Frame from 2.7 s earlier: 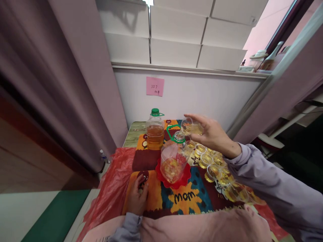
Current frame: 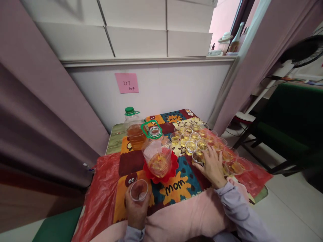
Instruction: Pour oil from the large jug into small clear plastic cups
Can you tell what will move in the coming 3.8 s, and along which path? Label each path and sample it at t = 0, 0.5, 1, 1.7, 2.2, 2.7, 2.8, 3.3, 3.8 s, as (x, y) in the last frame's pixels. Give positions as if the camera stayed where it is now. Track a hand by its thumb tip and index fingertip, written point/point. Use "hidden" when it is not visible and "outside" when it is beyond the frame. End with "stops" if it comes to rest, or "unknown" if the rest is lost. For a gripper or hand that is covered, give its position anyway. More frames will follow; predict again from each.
clear plastic cup: (198, 159) (200, 160) (189, 130) (165, 121) (163, 121) (161, 120) (161, 120) (159, 120) (155, 122)
right hand: (194, 161)/(200, 152) (196, 162)/(201, 154) (182, 135)/(188, 119) (163, 130)/(158, 112) (164, 128)/(153, 112) (165, 127)/(150, 111) (165, 127)/(150, 111) (165, 127)/(146, 114) (161, 126)/(139, 125)

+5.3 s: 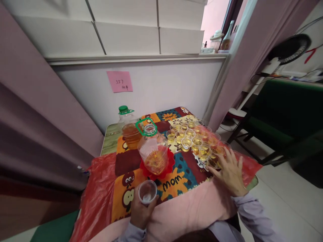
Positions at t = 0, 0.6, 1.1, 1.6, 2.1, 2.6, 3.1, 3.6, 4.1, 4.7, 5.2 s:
clear plastic cup: (215, 163) (214, 163) (175, 124) (155, 120) (154, 121) (151, 120) (146, 122) (154, 147) (151, 189) hidden hidden
clear plastic cup: (201, 172) (201, 172) (201, 172) (201, 172) (201, 172) (201, 172) (201, 172) (201, 172) (201, 172) (220, 165) (227, 163)
left hand: (155, 193)/(146, 185) (154, 194)/(146, 185) (154, 196)/(147, 184) (154, 195)/(148, 184) (154, 196)/(148, 184) (154, 197)/(148, 184) (154, 197)/(148, 184) (155, 197)/(149, 184) (159, 200)/(152, 186) (155, 194)/(147, 184) (156, 194)/(147, 184)
right hand: (209, 164)/(215, 156) (209, 164)/(215, 156) (173, 133)/(179, 116) (159, 127)/(154, 112) (161, 125)/(148, 111) (162, 124)/(145, 111) (159, 122)/(136, 118) (158, 153)/(159, 127) (155, 198)/(153, 174) (199, 165)/(210, 150) (223, 162)/(228, 154)

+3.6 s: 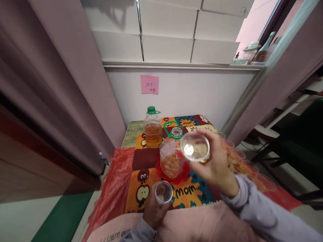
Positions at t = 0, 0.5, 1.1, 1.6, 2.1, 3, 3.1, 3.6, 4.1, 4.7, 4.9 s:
clear plastic cup: (195, 147) (173, 189) hidden hidden hidden hidden hidden hidden hidden hidden hidden
clear plastic cup: (246, 186) (246, 186) (252, 185) (254, 184) (254, 168) (187, 123) (187, 124) (185, 123) (184, 122) (179, 122) (178, 123)
right hand: (186, 155)/(193, 130) (171, 199)/(172, 175) (220, 178)/(235, 165) (247, 183)/(253, 175) (248, 169)/(255, 158) (188, 129)/(181, 112) (189, 129)/(180, 112) (188, 126)/(177, 111) (189, 124)/(176, 111) (188, 123)/(171, 115) (184, 123)/(167, 120)

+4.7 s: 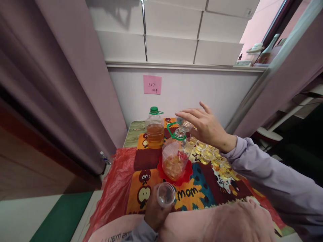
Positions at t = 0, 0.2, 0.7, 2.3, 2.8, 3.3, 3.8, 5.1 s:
clear plastic cup: (186, 123) (185, 124) (202, 137) hidden hidden hidden hidden hidden
clear plastic cup: hidden hidden hidden (271, 190) (236, 137) (193, 123) (191, 124) (186, 124)
right hand: (192, 124)/(176, 115) (188, 124)/(171, 120) (195, 143)/(198, 120) (266, 180)/(285, 182) (229, 142)/(238, 127) (191, 131)/(189, 115) (192, 130)/(184, 114) (192, 127)/(176, 118)

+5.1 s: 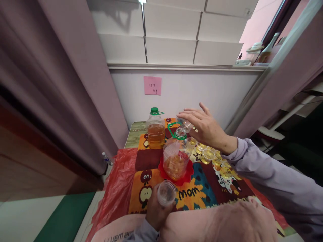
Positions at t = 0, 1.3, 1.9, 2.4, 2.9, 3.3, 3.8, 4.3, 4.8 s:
clear plastic cup: (257, 170) (257, 170) (262, 173) (245, 157) (218, 131) (192, 124) (191, 123) (189, 121) (187, 124)
right hand: (192, 126)/(176, 118) (174, 221)/(177, 177) (255, 174)/(263, 166) unknown

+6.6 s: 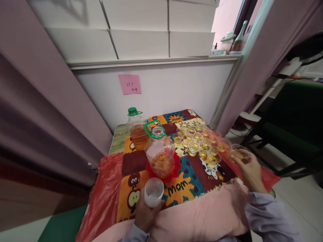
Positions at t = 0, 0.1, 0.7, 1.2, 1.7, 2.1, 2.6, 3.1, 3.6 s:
clear plastic cup: (237, 155) (237, 147) (172, 120) (168, 122) (165, 121) (162, 122) (173, 159) hidden hidden
right hand: (230, 154)/(238, 151) (230, 148)/(236, 142) (169, 128)/(169, 112) (171, 125)/(162, 112) (171, 123)/(156, 111) (170, 123)/(153, 116) (168, 166)/(175, 136) (162, 215)/(164, 174) (207, 160)/(215, 154)

